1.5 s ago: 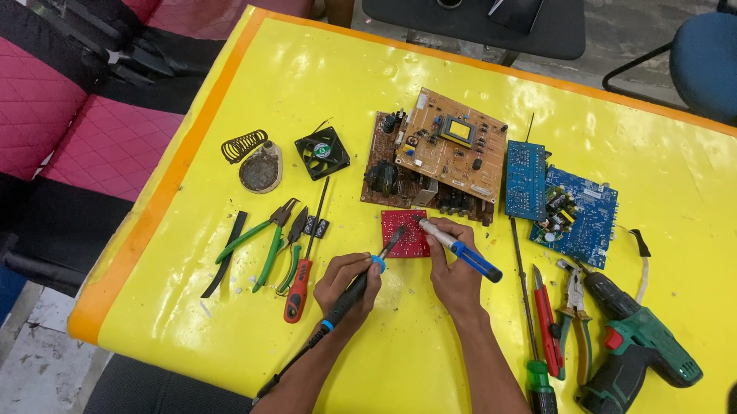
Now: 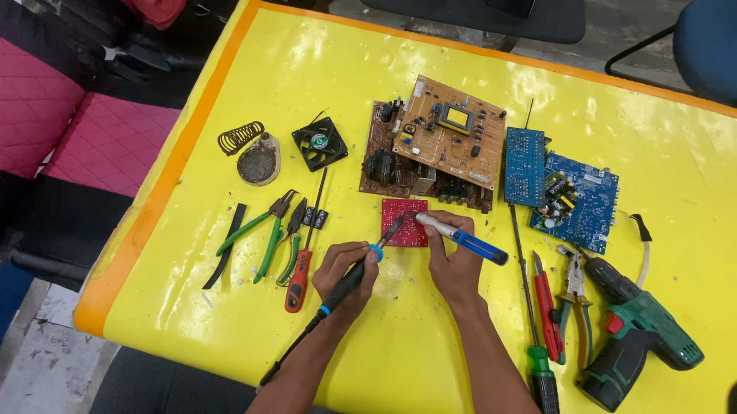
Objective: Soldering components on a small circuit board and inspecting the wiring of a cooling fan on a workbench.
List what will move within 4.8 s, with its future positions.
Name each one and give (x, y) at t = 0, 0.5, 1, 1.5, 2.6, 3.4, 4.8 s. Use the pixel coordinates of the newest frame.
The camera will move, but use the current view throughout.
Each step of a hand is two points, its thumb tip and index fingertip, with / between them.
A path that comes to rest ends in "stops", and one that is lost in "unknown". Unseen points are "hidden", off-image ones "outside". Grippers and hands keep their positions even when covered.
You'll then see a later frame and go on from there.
black and blue soldering iron: (352, 277) (351, 278) (351, 279) (353, 277) (351, 283) (340, 281) (331, 278)
left hand: (373, 253)/(369, 254) (373, 253)/(368, 253) (374, 253)/(369, 254) (374, 254)/(369, 254) (374, 258)/(371, 260) (363, 255)/(359, 260) (348, 252)/(349, 259)

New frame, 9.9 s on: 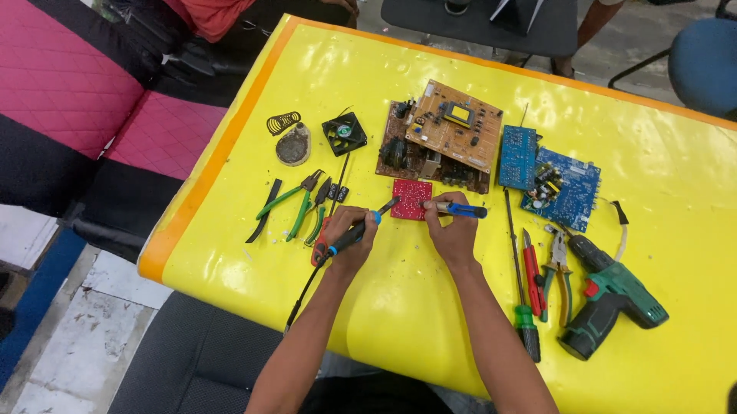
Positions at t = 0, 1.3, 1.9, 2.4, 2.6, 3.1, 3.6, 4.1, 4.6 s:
black and blue soldering iron: (356, 232) (204, 178) (215, 170) (224, 165) (230, 156) (243, 155) stops
blue and silver desoldering pump: (454, 208) (568, 278) (566, 270) (567, 266) (568, 268) (568, 272) (550, 271) hidden hidden
left hand: (369, 211)/(370, 219) (218, 150)/(218, 153) (230, 147)/(230, 148) (242, 141)/(238, 142) (250, 133)/(243, 136) (260, 136)/(254, 134) (316, 192)/(293, 184) (425, 220)/(398, 179) (422, 223)/(400, 182)
right hand: (428, 203)/(434, 201) (565, 284)/(554, 245) (551, 290)/(552, 250) (544, 305)/(547, 237) (562, 274)/(548, 239) (568, 271)/(554, 241) (568, 274)/(540, 243) (477, 169)/(495, 136) (483, 146)/(496, 132)

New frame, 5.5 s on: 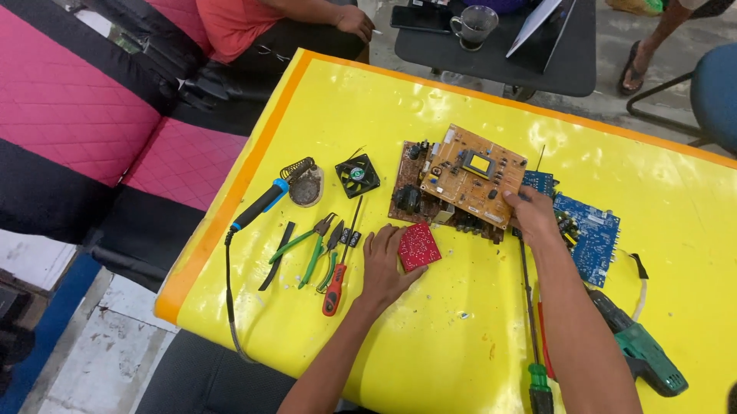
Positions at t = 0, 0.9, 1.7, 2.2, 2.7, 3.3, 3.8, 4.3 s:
small red circuit board: (417, 246) (398, 267) (391, 200) (565, 237) (615, 223) (605, 238) stops
black cooling fan: (357, 176) (355, 169) (523, 247) (620, 344) (639, 370) (590, 318) (469, 267) (450, 260)
left hand: (426, 266)/(405, 228) (418, 276)/(395, 241) (400, 222)/(377, 183) (564, 266)/(567, 212) (616, 250)/(613, 202) (584, 246)/(578, 219) (462, 265)/(458, 242) (445, 256)/(446, 242)
right hand: (504, 189)/(511, 185) (345, 186)/(360, 152) (501, 258)/(535, 219) (588, 355)/(647, 317) (605, 381)/(665, 344) (564, 330)/(613, 294) (444, 277)/(492, 249) (459, 266)/(466, 240)

